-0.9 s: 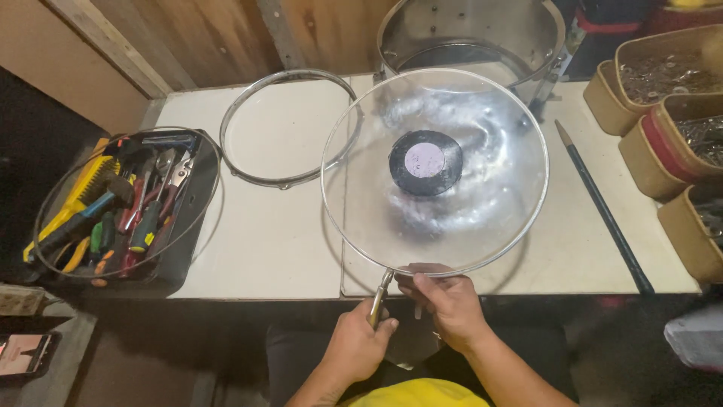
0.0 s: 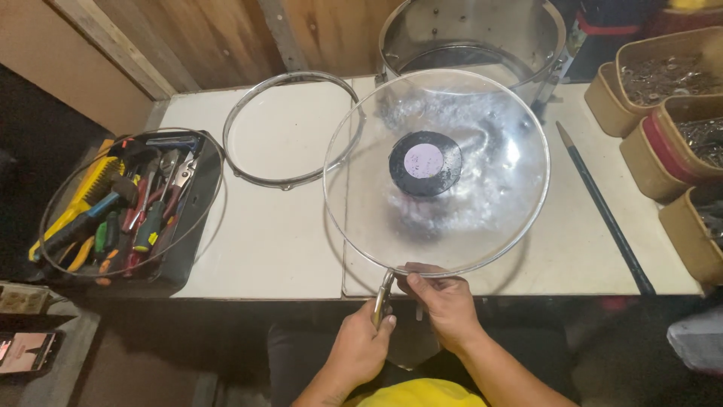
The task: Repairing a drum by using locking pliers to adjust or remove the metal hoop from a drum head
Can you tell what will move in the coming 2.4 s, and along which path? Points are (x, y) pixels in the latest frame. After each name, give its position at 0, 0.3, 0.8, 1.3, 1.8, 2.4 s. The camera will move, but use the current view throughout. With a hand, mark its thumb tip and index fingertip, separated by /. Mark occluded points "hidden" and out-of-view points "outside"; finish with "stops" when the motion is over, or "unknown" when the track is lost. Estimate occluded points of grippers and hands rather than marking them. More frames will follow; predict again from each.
metal locking pliers: (381, 303) (379, 303) (380, 302) (339, 324) (348, 312) (393, 315)
left hand: (392, 317)/(389, 318) (392, 314)/(385, 315) (392, 316)/(392, 311) (332, 300)/(363, 308) (372, 354)/(358, 301) (398, 370)/(399, 282)
right hand: (410, 276)/(408, 268) (408, 276)/(407, 268) (420, 276)/(412, 269) (429, 268)/(421, 261) stops

